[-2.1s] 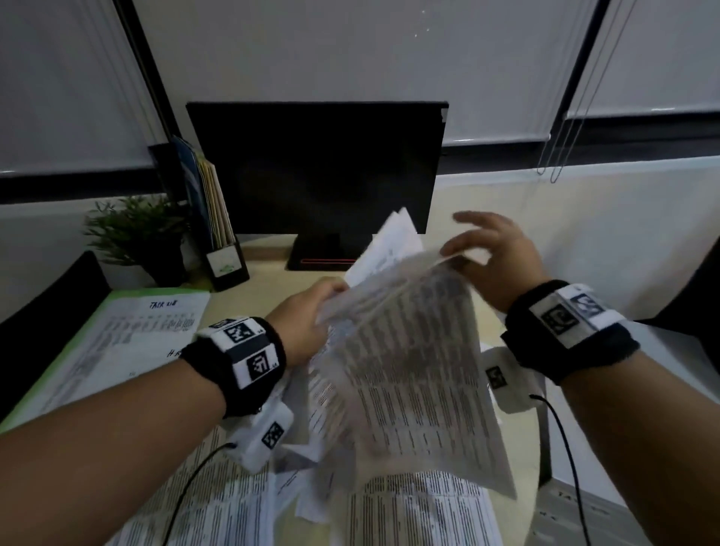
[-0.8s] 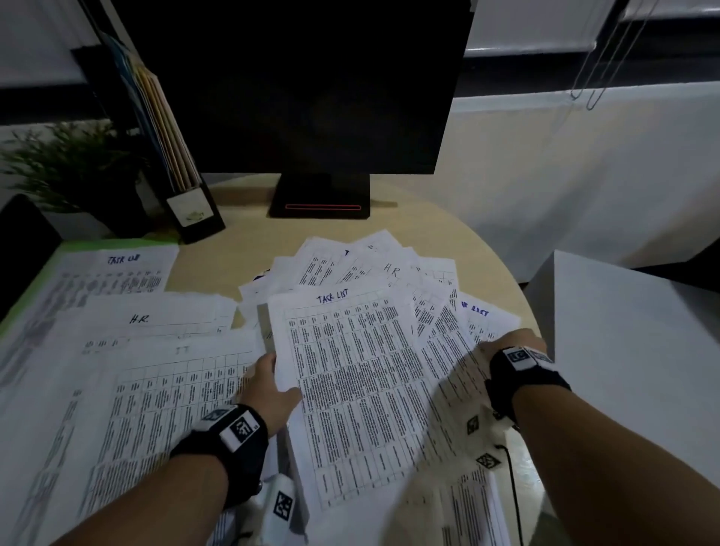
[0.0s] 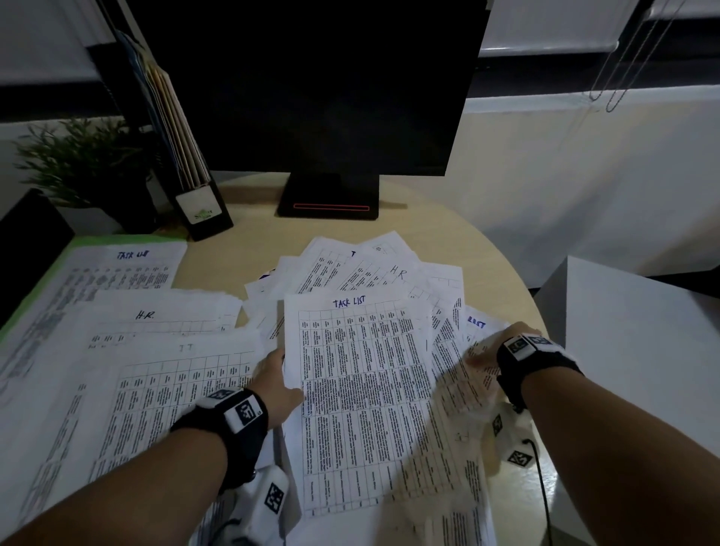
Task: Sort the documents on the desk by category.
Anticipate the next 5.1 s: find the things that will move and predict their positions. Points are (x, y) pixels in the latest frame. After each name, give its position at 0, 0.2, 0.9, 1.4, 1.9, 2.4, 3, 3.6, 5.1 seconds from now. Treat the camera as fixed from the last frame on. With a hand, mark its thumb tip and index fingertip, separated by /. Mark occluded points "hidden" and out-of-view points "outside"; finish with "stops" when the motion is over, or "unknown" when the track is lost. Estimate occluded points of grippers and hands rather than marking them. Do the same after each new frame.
stack of Task List sheets: (369, 400) (369, 398) (373, 391) (303, 365) (383, 322) (427, 302) (423, 257) (14, 275) outside
Task List sheet with thin heading: (366, 400) (366, 398) (366, 391) (304, 354) (389, 194) hidden hidden hidden hidden
Task List sheet with bold heading: (478, 343) (478, 340) (564, 211) (372, 418) (389, 363) (423, 327) (405, 277) outside outside
pile of HR and IT documents: (135, 400) (135, 400) (135, 400) (135, 400) (135, 400) (135, 400) (135, 400) (81, 459) (76, 412)
left hand: (299, 389)/(288, 353) (297, 390)/(286, 350) (295, 398)/(284, 351) (323, 362)/(312, 383) (322, 336)/(324, 301) (346, 250)/(290, 197) (297, 288)/(309, 265) outside outside
right hand: (462, 367)/(489, 359) (464, 365)/(489, 361) (694, 131)/(684, 146) (464, 330)/(462, 325) (462, 312)/(452, 286) (524, 248)/(600, 215) (524, 195)/(557, 172) (179, 440)/(261, 394) (108, 351)/(140, 287)

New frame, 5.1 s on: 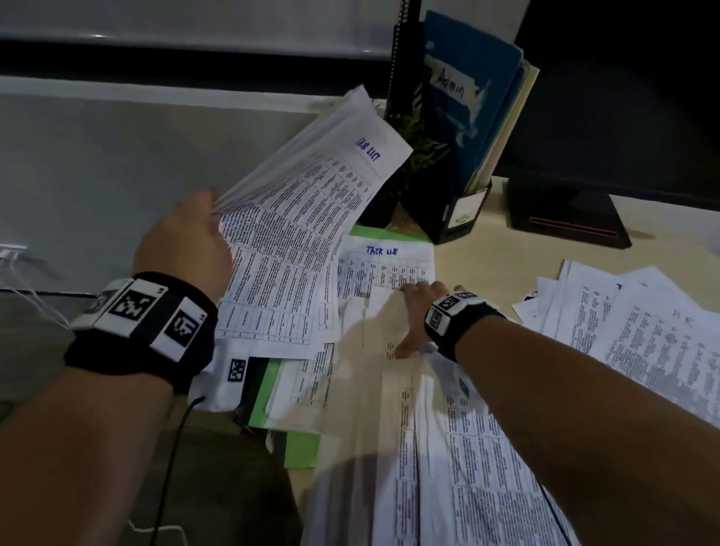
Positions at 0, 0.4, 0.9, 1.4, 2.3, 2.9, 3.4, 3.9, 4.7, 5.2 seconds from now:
stack of Task List sheets: (298, 236) (283, 229) (292, 229) (299, 233) (352, 305) (354, 299) stops
Task List sheet with bold heading: (298, 242) (283, 234) (292, 234) (299, 238) (352, 305) (354, 299) stops
pile of HR and IT documents: (405, 428) (400, 425) (401, 423) (402, 426) (428, 432) (437, 449) (491, 480) (469, 432) stops
HR sheet: (664, 355) (664, 355) (664, 355) (664, 355) (664, 355) (664, 355) (664, 355) (664, 355) (708, 434) outside
bunch of Task List sheets: hidden hidden hidden hidden hidden hidden (600, 326) (600, 326) (677, 366) (682, 376)
left hand: (205, 213)/(210, 204) (196, 222)/(200, 208) (203, 217)/(208, 202) (212, 216)/(218, 207) (294, 325)/(285, 316) (356, 327)/(348, 290) (420, 404)/(425, 377) outside/(696, 457) outside outside
right hand: (396, 358)/(401, 289) (397, 357)/(396, 304) (409, 347)/(402, 308) (404, 345)/(407, 325) (441, 342)/(439, 322) (475, 341)/(479, 299) (550, 491)/(531, 432) outside outside outside

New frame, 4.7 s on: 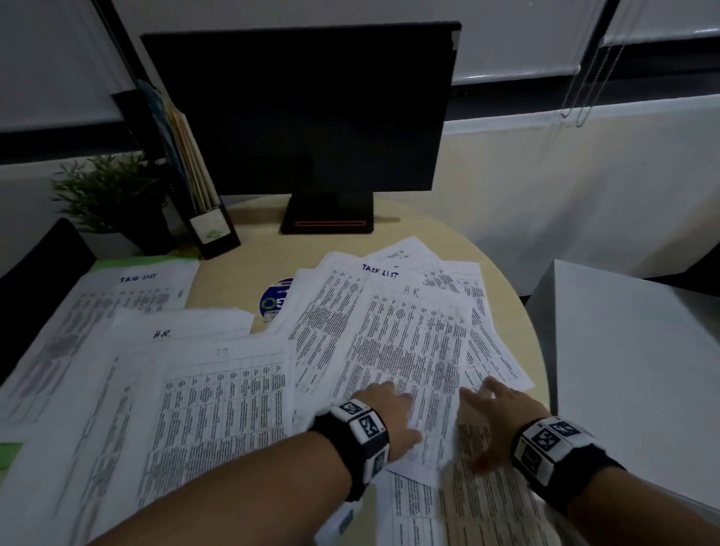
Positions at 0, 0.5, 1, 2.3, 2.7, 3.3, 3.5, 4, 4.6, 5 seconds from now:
HR sheet: (399, 366) (426, 373) (435, 392) (400, 391) (416, 405) (421, 403) (435, 398) (461, 402) (450, 395) (437, 442)
bunch of Task List sheets: (332, 315) (335, 322) (409, 289) (425, 295) (425, 303) (425, 303) (430, 296) (392, 342) (342, 239) (380, 235)
left hand: (419, 430)/(405, 389) (394, 417)/(383, 388) (377, 389)/(379, 379) (363, 377)/(334, 352) (395, 386)/(395, 372) (376, 385)/(352, 368) (366, 364)/(341, 347) (382, 363)/(373, 354) (298, 251)/(287, 239) (314, 236)/(302, 222)
right hand: (472, 470)/(459, 383) (416, 393)/(483, 343) (472, 376)/(487, 379) (477, 373)/(479, 379) (447, 380)/(471, 385) (443, 402)/(477, 369) (484, 380)/(499, 378) (509, 401)/(514, 397) (505, 375)/(516, 356) (471, 290)/(486, 305)

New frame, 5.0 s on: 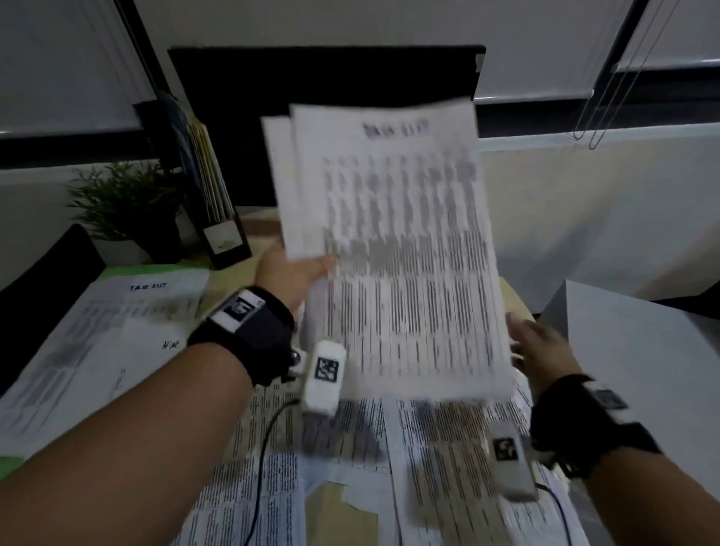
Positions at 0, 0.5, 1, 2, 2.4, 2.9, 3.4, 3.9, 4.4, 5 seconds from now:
bunch of Task List sheets: (399, 253) (461, 404) (444, 399) (437, 416) (435, 421) (433, 413) (450, 412) (391, 414) (319, 381) outside
Task List sheet with purple heading: (343, 433) (343, 433) (343, 433) (343, 433) (334, 339) (340, 244) (294, 278) (371, 451) (264, 419) outside
left hand: (336, 254)/(323, 239) (346, 364)/(344, 364) (394, 364)/(399, 374) (350, 352)/(308, 310) (344, 344)/(315, 320) (350, 247)/(352, 241) (298, 207)/(299, 187) (336, 337)/(320, 330) (248, 375)/(242, 340) outside
right hand: (493, 313)/(505, 327) (537, 405)/(541, 399) (486, 389)/(489, 384) (488, 411)/(502, 400) (487, 409)/(503, 399) (485, 405)/(500, 394) (512, 350)/(510, 354) (472, 340)/(460, 349) (372, 377)/(384, 352) (192, 510)/(192, 433)

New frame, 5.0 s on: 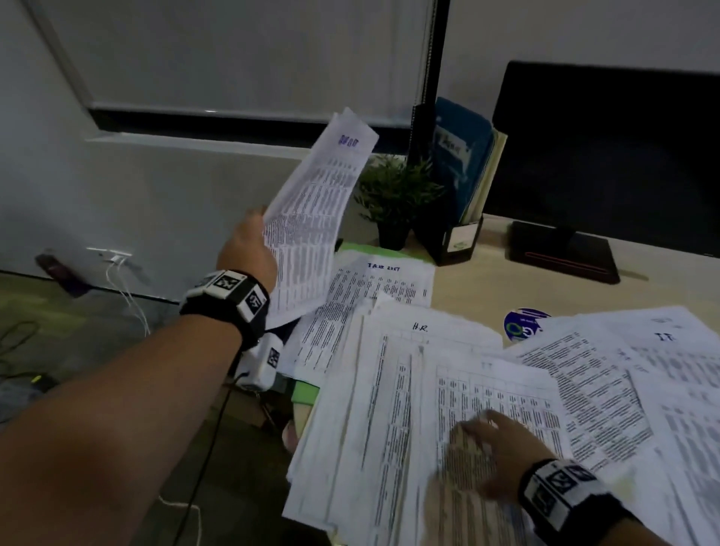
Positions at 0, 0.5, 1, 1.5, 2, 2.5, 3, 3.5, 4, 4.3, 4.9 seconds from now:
pile of HR and IT documents: (416, 428) (407, 421) (412, 400) (412, 392) (405, 376) (411, 385) (431, 422) (546, 451) stops
HR sheet: (686, 450) (686, 450) (686, 450) (686, 450) (686, 450) (686, 450) (686, 450) (686, 450) (685, 500) (656, 454) (538, 456)
bunch of Task List sheets: (309, 220) (305, 216) (321, 253) (333, 266) (328, 320) (346, 302) (356, 308) stops
Task List sheet with purple heading: (309, 220) (300, 214) (317, 249) (331, 264) (327, 318) (346, 301) (356, 308) stops
IT sheet: (669, 355) (669, 355) (669, 355) (669, 355) (669, 355) (669, 355) (669, 355) (669, 355) (669, 355) (669, 355) (694, 416)
left hand: (258, 237)/(265, 208) (252, 230)/(252, 209) (266, 254)/(278, 238) (282, 272)/(289, 251) (299, 314)/(295, 308) (301, 312)/(299, 301) (385, 346)/(380, 307) (454, 440)/(449, 409) (508, 444)/(483, 392) (687, 498)/(611, 424) (585, 461)/(556, 432)
right hand: (475, 492)/(457, 416) (473, 488)/(457, 414) (470, 487)/(456, 425) (466, 486)/(448, 423) (467, 474)/(459, 407) (473, 488)/(457, 416) (479, 488)/(465, 417) outside outside outside outside

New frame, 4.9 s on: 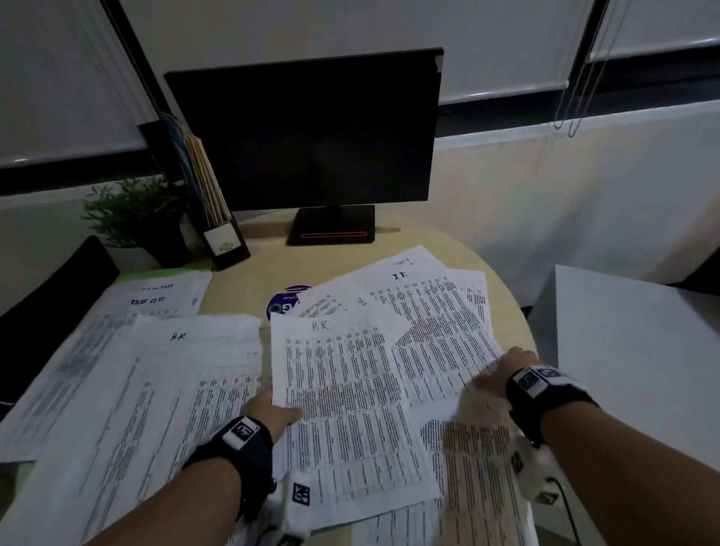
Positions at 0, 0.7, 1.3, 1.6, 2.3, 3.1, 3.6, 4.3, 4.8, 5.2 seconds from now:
HR sheet: (347, 411) (342, 420) (342, 420) (343, 418) (341, 413) (342, 418) (353, 414) (386, 425) (391, 421) (405, 419)
IT sheet: (433, 332) (362, 306) (422, 362) (422, 362) (338, 307) (403, 349) (403, 349) hidden hidden hidden
IT sheet: (475, 298) (475, 298) (475, 298) (458, 319) (343, 311) (407, 314) stops
few Task List sheets: (461, 478) (461, 478) (461, 478) (461, 478) (461, 478) (461, 478) (482, 451) (487, 405) (511, 402) (642, 210)
left hand: (303, 407)/(293, 391) (297, 415)/(292, 405) (298, 416)/(292, 406) (299, 415)/(292, 404) (298, 413)/(291, 404) (297, 414)/(291, 406) (307, 406)/(299, 392) (337, 418)/(333, 408) (338, 418)/(337, 408) (347, 407)/(331, 392)
right hand: (469, 384)/(503, 374) (421, 386)/(407, 378) (465, 367)/(492, 365) (458, 394)/(483, 360) (422, 387)/(386, 353) (480, 418)/(498, 386) (536, 408)/(548, 417) (461, 417)/(516, 406) (539, 390)/(542, 394) (624, 261)/(633, 250)

